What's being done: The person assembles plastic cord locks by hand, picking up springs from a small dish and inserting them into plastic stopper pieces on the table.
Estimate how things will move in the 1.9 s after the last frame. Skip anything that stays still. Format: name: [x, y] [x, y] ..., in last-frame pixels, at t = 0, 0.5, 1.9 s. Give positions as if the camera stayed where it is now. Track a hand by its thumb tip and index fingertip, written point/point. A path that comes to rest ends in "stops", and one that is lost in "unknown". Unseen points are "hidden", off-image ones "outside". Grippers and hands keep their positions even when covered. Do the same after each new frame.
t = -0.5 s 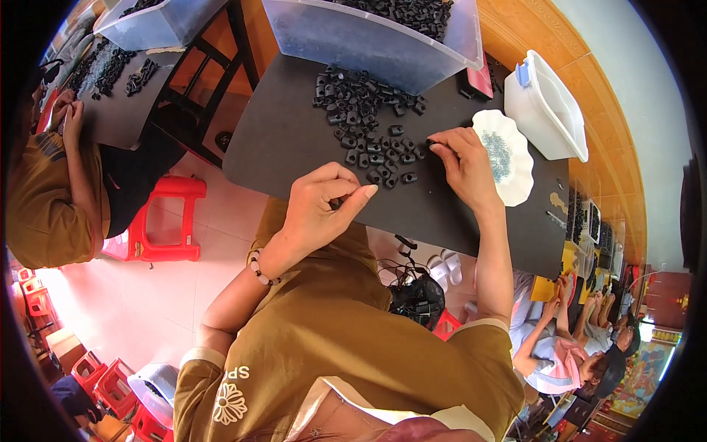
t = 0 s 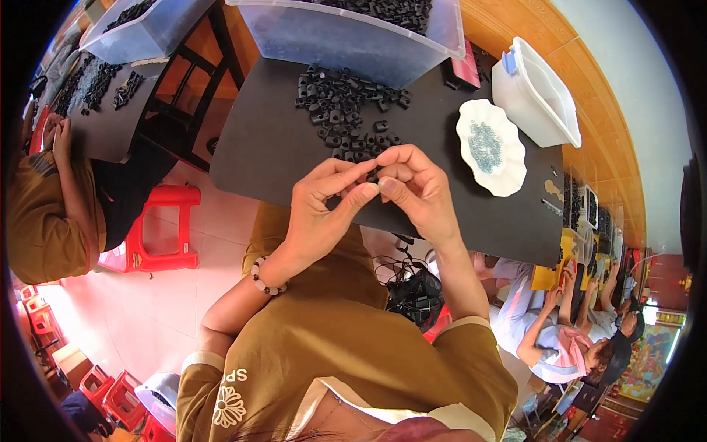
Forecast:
black plastic cord lock piece: [373, 176] [334, 171] [363, 180]
left hand: [375, 190]/[376, 165] [338, 177]/[344, 164] [365, 191]/[368, 176]
right hand: [381, 181]/[377, 163] [469, 127]/[463, 130] [482, 127]/[472, 129]

